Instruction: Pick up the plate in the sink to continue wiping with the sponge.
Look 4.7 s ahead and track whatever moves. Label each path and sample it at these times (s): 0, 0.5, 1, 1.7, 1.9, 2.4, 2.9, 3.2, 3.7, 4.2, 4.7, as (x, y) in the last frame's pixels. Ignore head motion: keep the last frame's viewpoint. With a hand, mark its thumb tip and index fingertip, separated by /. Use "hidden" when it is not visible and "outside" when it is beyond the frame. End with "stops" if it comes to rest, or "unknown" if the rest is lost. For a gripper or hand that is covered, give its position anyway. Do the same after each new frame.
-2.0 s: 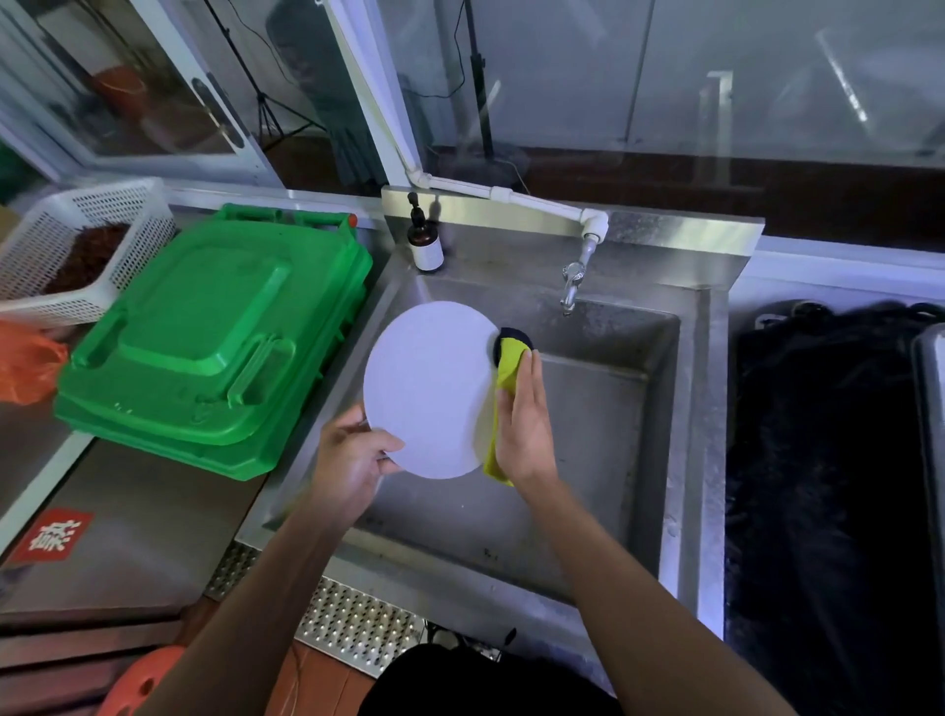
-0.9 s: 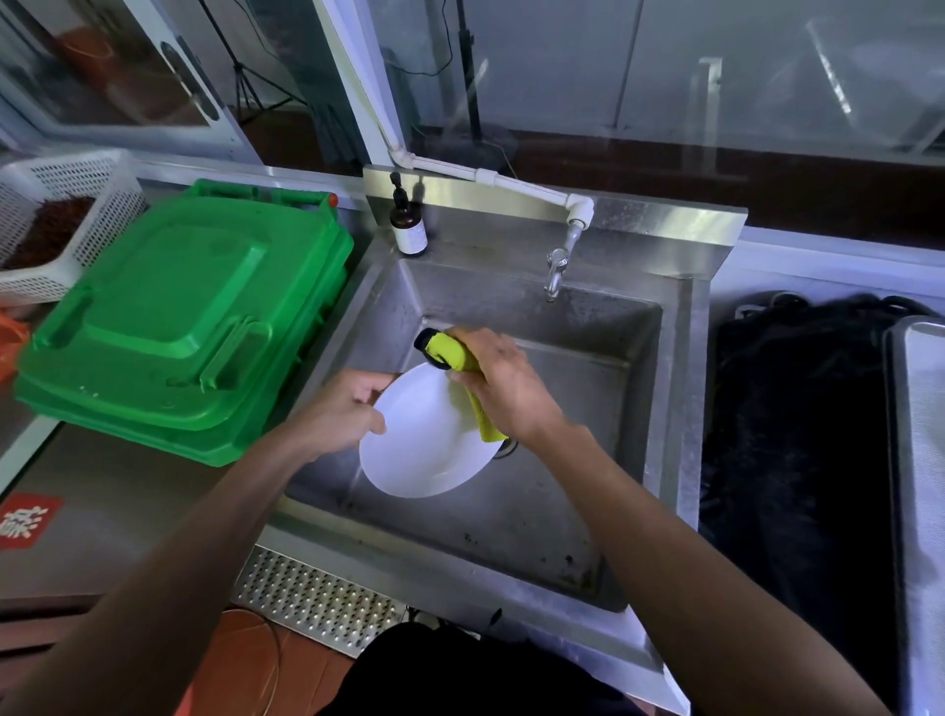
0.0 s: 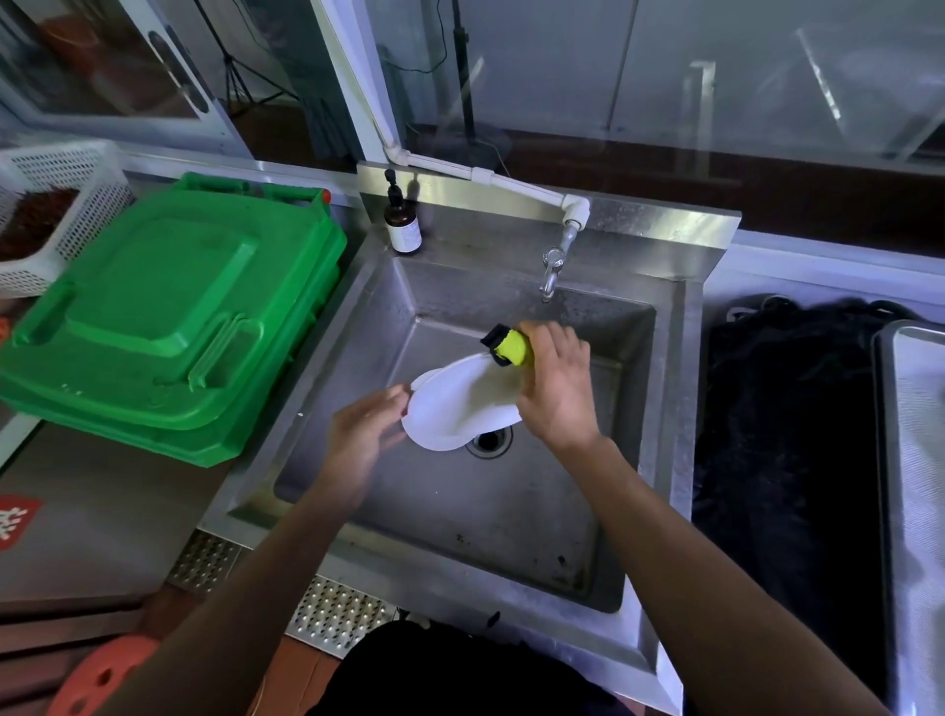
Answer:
white round plate: (470, 399) (471, 384) (463, 372) (452, 375) (453, 376) (436, 363) (436, 374) (438, 390) (452, 433) (464, 419) (446, 423)
yellow and black sponge cloth: (511, 350) (520, 359) (515, 385) (472, 364) (475, 375) (454, 383) (487, 386) (502, 369) (474, 350) (427, 391) (463, 357)
left hand: (408, 400)/(410, 394) (426, 359)/(448, 391) (440, 385)/(446, 370) (448, 393)/(451, 369) (449, 397)/(451, 370) (431, 393)/(432, 367) (419, 405)/(421, 376) (412, 424)/(419, 390) (424, 456)/(437, 427) (435, 449)/(441, 433) (437, 445)/(442, 414)
right hand: (537, 388)/(520, 334) (542, 391)/(529, 336) (547, 413)/(529, 358) (496, 383)/(485, 358) (496, 394)/(487, 364) (472, 413)/(468, 373) (501, 401)/(498, 363) (517, 388)/(509, 341) (498, 373)/(484, 332) (438, 423)/(419, 384) (475, 377)/(475, 340)

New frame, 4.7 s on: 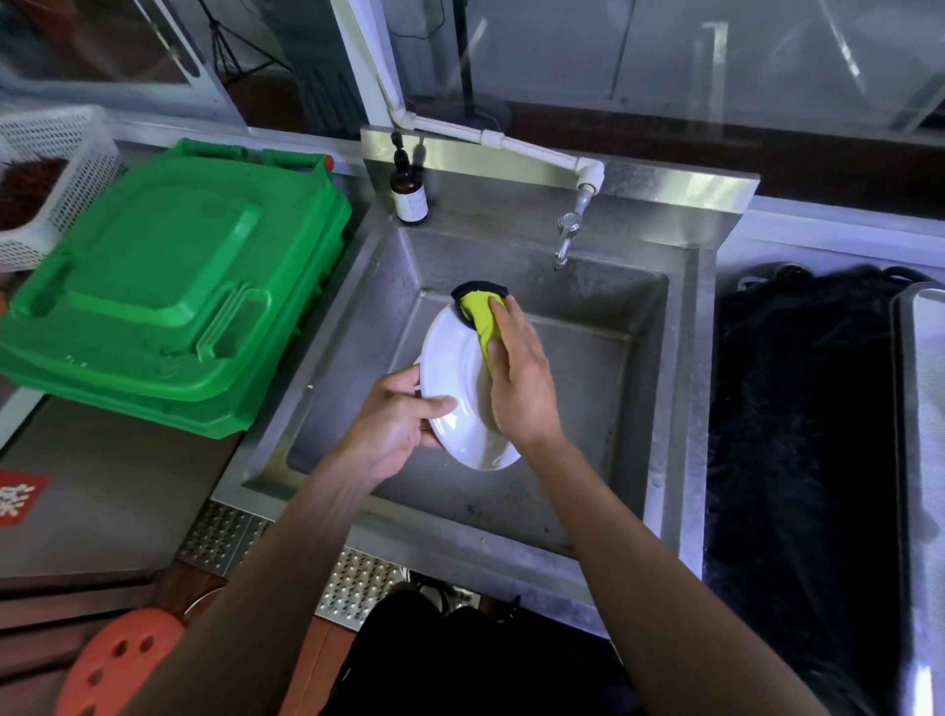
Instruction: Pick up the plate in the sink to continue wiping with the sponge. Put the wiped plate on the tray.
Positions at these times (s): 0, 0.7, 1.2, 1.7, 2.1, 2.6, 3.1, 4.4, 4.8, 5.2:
white round plate: (467, 387) (445, 338) (476, 333) (591, 372) (763, 401) outside outside outside outside outside
yellow and black sponge cloth: (481, 320) (464, 339) (484, 369) (601, 452) (787, 544) outside outside outside outside (797, 509)
left hand: (458, 409)/(461, 378) (423, 368)/(431, 347) (434, 351)/(447, 335) (546, 375)/(559, 372) (701, 398)/(743, 390) outside outside outside (913, 613)/(916, 608) (658, 476)/(675, 461)
right hand: (495, 340)/(494, 303) (467, 356)/(475, 321) (486, 371)/(498, 342) (625, 444)/(626, 427) (828, 537)/(846, 496) outside outside outside outside (824, 496)/(830, 454)

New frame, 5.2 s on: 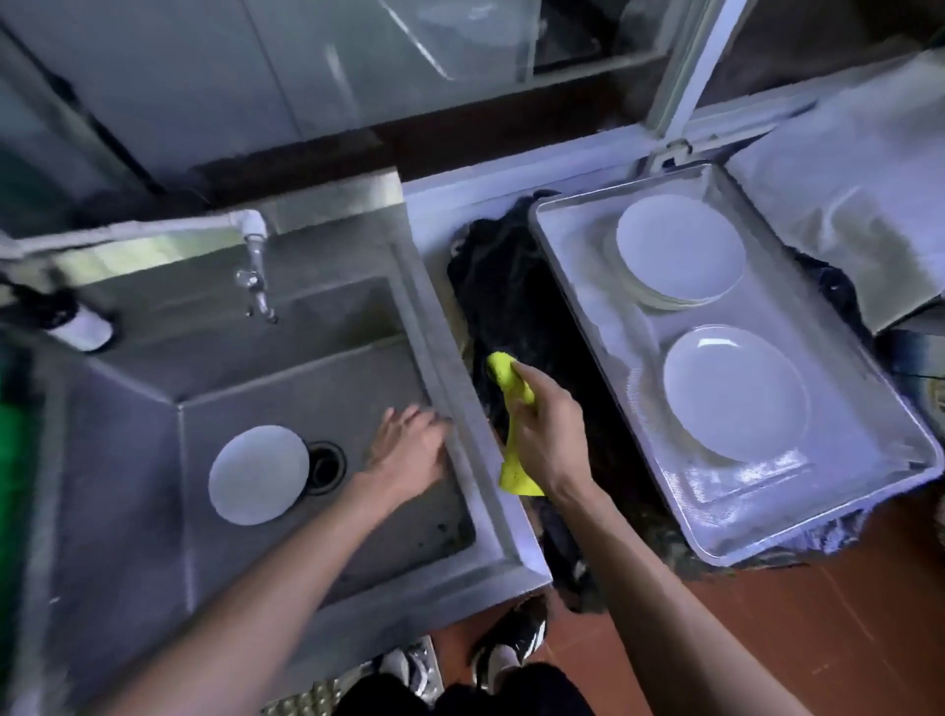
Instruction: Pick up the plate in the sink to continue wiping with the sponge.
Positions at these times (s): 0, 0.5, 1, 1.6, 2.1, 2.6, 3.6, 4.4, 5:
white round plate: (258, 474) (258, 474) (258, 474) (264, 480) (268, 485) (263, 487) (219, 455) (220, 448) (153, 443)
yellow and black sponge cloth: (514, 421) (288, 478) (237, 479) (269, 474) (279, 476) (280, 482) (146, 464) (82, 454) (176, 396)
left hand: (434, 455)/(444, 432) (208, 524)/(216, 509) (171, 528)/(166, 503) (220, 505)/(207, 498) (225, 515)/(225, 506) (232, 515)/(222, 495) (118, 518)/(144, 472) (74, 517)/(122, 473) (44, 521)/(63, 474)
right hand: (523, 400)/(511, 367) (286, 469)/(275, 442) (239, 469)/(225, 447) (271, 462)/(258, 448) (283, 464)/(268, 453) (283, 470)/(269, 457) (143, 464)/(129, 451) (100, 475)/(51, 435) (169, 399)/(170, 351)

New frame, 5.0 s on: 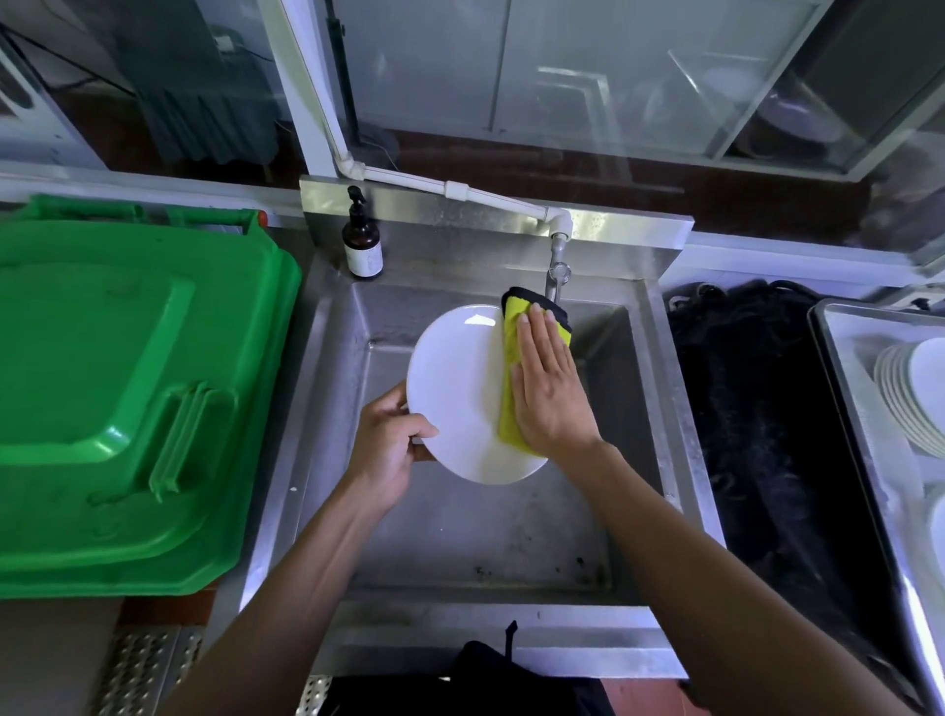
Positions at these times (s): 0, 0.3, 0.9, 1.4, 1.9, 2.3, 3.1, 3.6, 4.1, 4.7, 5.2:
white round plate: (481, 394) (477, 380) (482, 380) (497, 413) (495, 424) (491, 421) (469, 398) (444, 393) (435, 398) (428, 438) (440, 441)
yellow and black sponge cloth: (523, 362) (529, 394) (456, 410) (425, 384) (460, 354) (528, 371) (462, 433) (509, 431) (506, 434) (500, 420) (499, 413)
left hand: (434, 435)/(448, 398) (438, 430)/(445, 388) (426, 430)/(445, 380) (416, 438)/(438, 408) (431, 452)/(457, 408) (441, 458)/(456, 423) (428, 447)/(437, 398) (406, 452)/(412, 408) (375, 452)/(390, 417) (368, 454)/(408, 414) (386, 433)/(433, 411)
right hand: (522, 364)/(531, 320) (527, 397)/(538, 356) (463, 440)/(440, 383) (439, 403)/(405, 357) (468, 358)/(454, 306) (528, 361)/(538, 316) (454, 443)/(468, 397) (507, 424)/(542, 386) (507, 413)/(520, 376) (497, 407)/(501, 364) (497, 409)/(501, 366)

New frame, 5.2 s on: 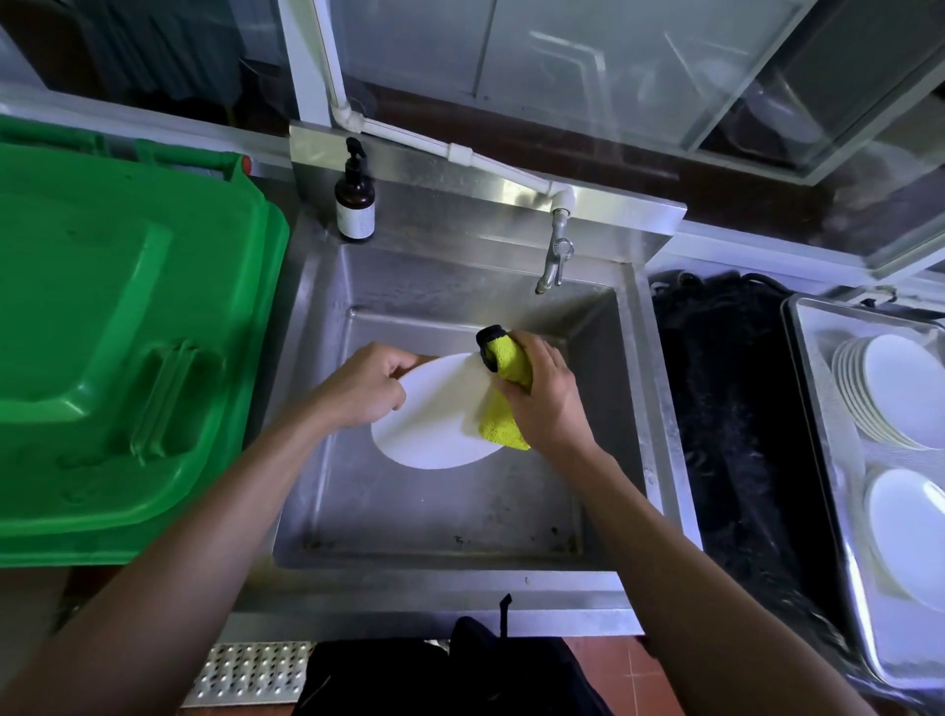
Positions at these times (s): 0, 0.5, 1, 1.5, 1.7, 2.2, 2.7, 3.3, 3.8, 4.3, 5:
white round plate: (443, 410) (493, 403) (494, 395) (486, 362) (492, 366) (492, 358) (490, 345) (490, 349) (503, 373) (506, 387) (516, 388)
yellow and black sponge cloth: (505, 385) (552, 385) (554, 388) (553, 422) (539, 419) (506, 372) (494, 373) (537, 380) (569, 359) (554, 337) (481, 356)
left hand: (391, 401)/(439, 380) (429, 418)/(431, 393) (466, 381)/(486, 402) (470, 387)/(469, 367) (475, 394)/(477, 372) (473, 386)/(475, 361) (472, 382)/(479, 356) (474, 395)/(477, 367) (472, 419)/(478, 395) (473, 425)/(482, 406) (494, 417)/(500, 403)
right hand: (503, 381)/(510, 338) (566, 388)/(564, 354) (573, 400)/(566, 361) (565, 428)/(571, 377) (542, 422)/(566, 361) (519, 390)/(520, 355) (503, 398)/(506, 364) (549, 389)/(562, 348) (580, 366)/(575, 322) (571, 346)/(564, 302) (494, 379)/(480, 335)

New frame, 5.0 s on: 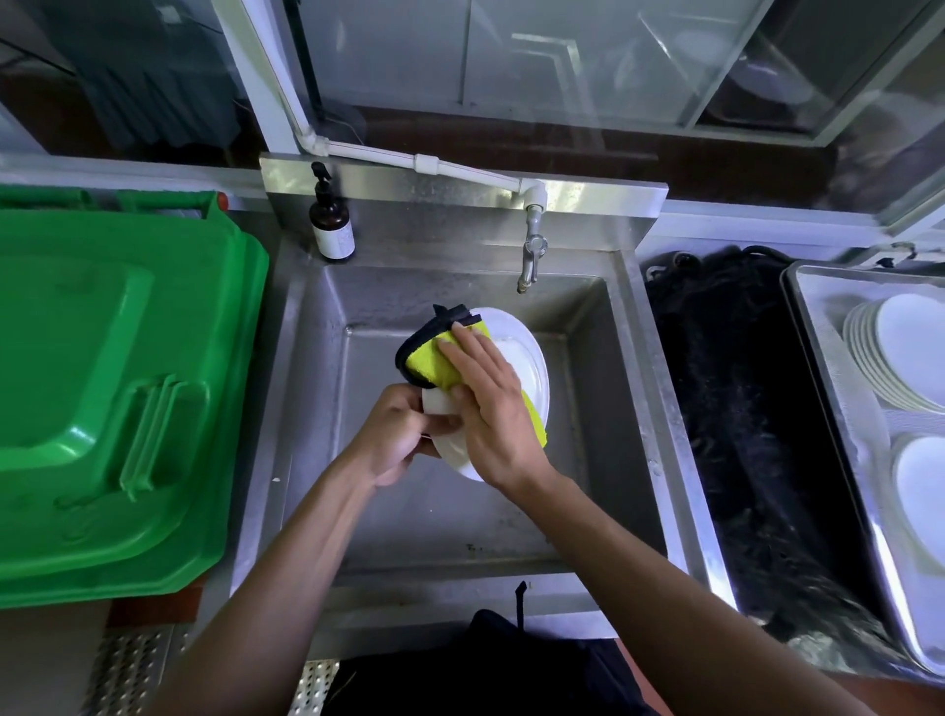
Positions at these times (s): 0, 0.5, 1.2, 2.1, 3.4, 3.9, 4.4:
white round plate: (487, 391) (496, 389) (479, 393) (480, 364) (534, 418) (586, 404) (745, 398)
yellow and black sponge cloth: (447, 363) (452, 361) (502, 332) (517, 390) (573, 365) (638, 393) (831, 447)
left hand: (466, 423)/(473, 409) (469, 419)/(474, 402) (462, 425)/(468, 404) (478, 405)/(477, 383) (510, 432)/(515, 418) (570, 414)/(555, 410) (701, 407)/(719, 406)
right hand: (462, 385)/(445, 343) (469, 386)/(451, 344) (516, 344)/(516, 310) (521, 407)/(530, 370) (587, 368)/(588, 323) (653, 390)/(656, 344) (849, 436)/(857, 390)

